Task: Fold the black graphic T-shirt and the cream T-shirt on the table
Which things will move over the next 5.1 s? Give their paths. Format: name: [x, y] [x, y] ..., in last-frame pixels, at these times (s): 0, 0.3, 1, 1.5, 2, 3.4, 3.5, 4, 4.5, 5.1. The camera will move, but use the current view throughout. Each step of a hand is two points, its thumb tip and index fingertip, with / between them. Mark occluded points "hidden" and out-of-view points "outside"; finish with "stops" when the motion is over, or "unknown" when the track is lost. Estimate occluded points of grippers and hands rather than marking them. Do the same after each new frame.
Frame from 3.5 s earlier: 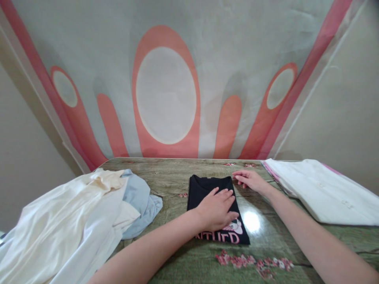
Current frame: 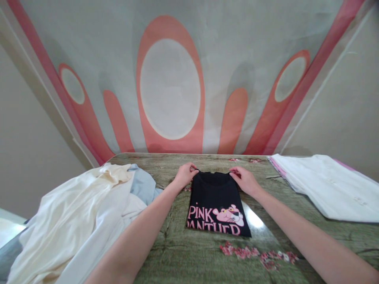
black Pink Panther T-shirt: [216, 201] [216, 201] [216, 201] [215, 201] [215, 201] [213, 195] [213, 195] [213, 195] [211, 191] [212, 190]
left hand: [198, 172]/[197, 170] [198, 174]/[198, 169] [193, 181]/[196, 169] [195, 184]/[197, 168] [192, 179]/[194, 164] [243, 219]/[238, 195] [242, 218]/[237, 195] [244, 217]/[237, 192] [242, 204]/[228, 183] [202, 178]/[202, 168]
right hand: [232, 174]/[230, 172] [234, 174]/[230, 172] [233, 174]/[230, 172] [224, 183]/[219, 173] [220, 190]/[214, 176] [234, 174]/[232, 171] [234, 174]/[233, 171] [226, 180]/[219, 173] [223, 181]/[218, 171] [214, 200]/[209, 182]

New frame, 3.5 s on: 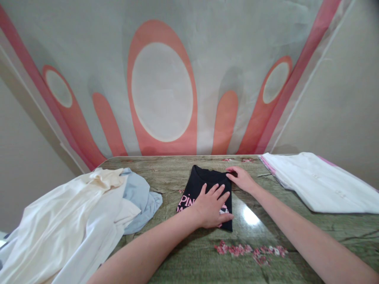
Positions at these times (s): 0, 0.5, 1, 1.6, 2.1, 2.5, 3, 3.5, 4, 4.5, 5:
black Pink Panther T-shirt: [207, 196] [208, 196] [206, 192] [207, 191] [209, 186] [217, 184] [218, 181] [218, 185] [206, 190] [208, 194] [207, 193]
left hand: [236, 218]/[231, 194] [237, 216]/[230, 192] [235, 204]/[222, 184] [197, 180]/[196, 170] [189, 174]/[189, 162] [190, 173]/[191, 170] [188, 172]/[189, 171] [208, 185]/[208, 174] [200, 182]/[202, 174] [221, 200]/[215, 182] [192, 173]/[188, 165]
right hand: [228, 174]/[226, 171] [220, 181]/[213, 174] [216, 181]/[212, 172] [208, 201]/[204, 183] [214, 211]/[202, 194] [222, 207]/[212, 193] [205, 224]/[198, 198] [216, 189]/[214, 176] [207, 209]/[205, 190] [218, 187]/[214, 175] [228, 173]/[227, 168]

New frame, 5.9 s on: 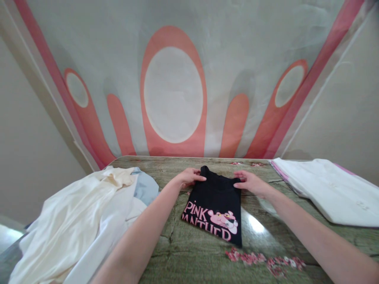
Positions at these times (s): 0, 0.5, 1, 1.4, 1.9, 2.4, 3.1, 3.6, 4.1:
black Pink Panther T-shirt: [214, 203] [215, 207] [216, 206] [218, 203] [219, 201] [220, 201] [220, 199] [220, 194] [225, 191]
left hand: [207, 181]/[207, 175] [204, 177]/[207, 174] [206, 176]/[209, 171] [203, 167]/[211, 169] [202, 165]/[208, 168] [199, 166]/[206, 170] [202, 166]/[202, 170] [203, 174]/[198, 163] [247, 215]/[245, 198]
right hand: [235, 186]/[233, 174] [242, 186]/[235, 181] [239, 181]/[237, 180] [240, 177]/[238, 180] [239, 173]/[238, 174] [239, 173]/[235, 174] [237, 173]/[235, 170] [236, 174]/[237, 167] [236, 175]/[239, 166]

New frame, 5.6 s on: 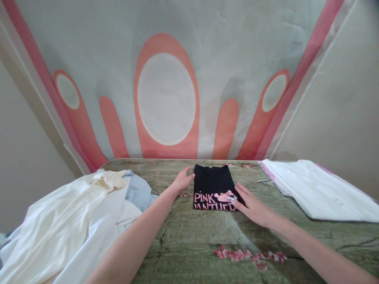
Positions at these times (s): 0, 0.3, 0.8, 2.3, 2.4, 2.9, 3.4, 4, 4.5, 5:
black Pink Panther T-shirt: [215, 186] [204, 188] [225, 176] [358, 174] [354, 175] [330, 178] [333, 181] [298, 190] stops
cream T-shirt: [61, 224] [61, 224] [61, 224] [61, 224] [61, 224] [61, 224] [61, 224] [61, 224] [61, 224] [20, 277]
left hand: [195, 174]/[193, 169] [197, 169]/[194, 170] [205, 170]/[204, 167] [297, 184]/[290, 174] [304, 192]/[301, 179] [335, 225]/[330, 216] [308, 213]/[309, 205] [212, 214]/[217, 202] [146, 182]/[143, 169] [103, 183]/[102, 179]
right hand: [234, 201]/[232, 187] [233, 193]/[235, 181] [228, 190]/[229, 187] [339, 180]/[340, 182] [333, 176]/[335, 178] [314, 163]/[315, 160] [296, 172]/[297, 166] [243, 176]/[245, 171] [206, 188]/[205, 181] [207, 188]/[206, 181]

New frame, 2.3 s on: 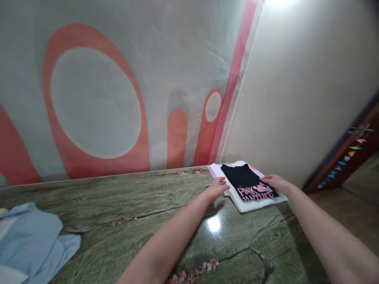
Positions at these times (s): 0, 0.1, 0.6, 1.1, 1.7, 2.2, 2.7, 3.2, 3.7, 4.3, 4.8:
black Pink Panther T-shirt: [247, 181] [246, 183] [243, 183] [240, 187] [174, 221] stops
cream T-shirt: [3, 212] [3, 212] [3, 212] [3, 212] [3, 212] [3, 212] hidden hidden hidden outside outside
left hand: [231, 189]/[228, 180] [236, 195]/[234, 183] [254, 221]/[252, 212] [237, 215]/[239, 207] [147, 247]/[156, 228] [41, 229]/[42, 206] outside outside [58, 191]/[80, 186] [35, 188]/[64, 180] [81, 194]/[84, 174]
right hand: [259, 179]/[260, 180] [256, 176]/[258, 177] [245, 166]/[246, 164] [235, 176]/[236, 170] [194, 187]/[197, 181] [154, 210]/[155, 200] [154, 210]/[156, 200] [153, 210]/[154, 201] [126, 219]/[141, 187] [167, 185]/[162, 175] unknown

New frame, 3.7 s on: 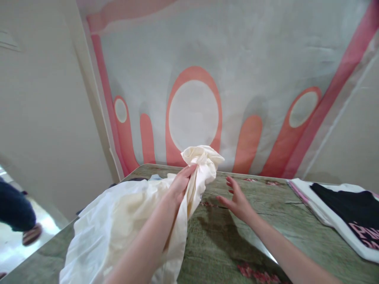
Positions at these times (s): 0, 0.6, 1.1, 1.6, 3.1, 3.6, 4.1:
cream T-shirt: [172, 211] [215, 207] [266, 212] [278, 198] hidden hidden [255, 217]
left hand: [197, 165]/[203, 166] [184, 162]/[191, 160] [203, 171]/[200, 159] [349, 263]/[274, 171] unknown
right hand: [219, 198]/[226, 177] [265, 180]/[253, 171] unknown

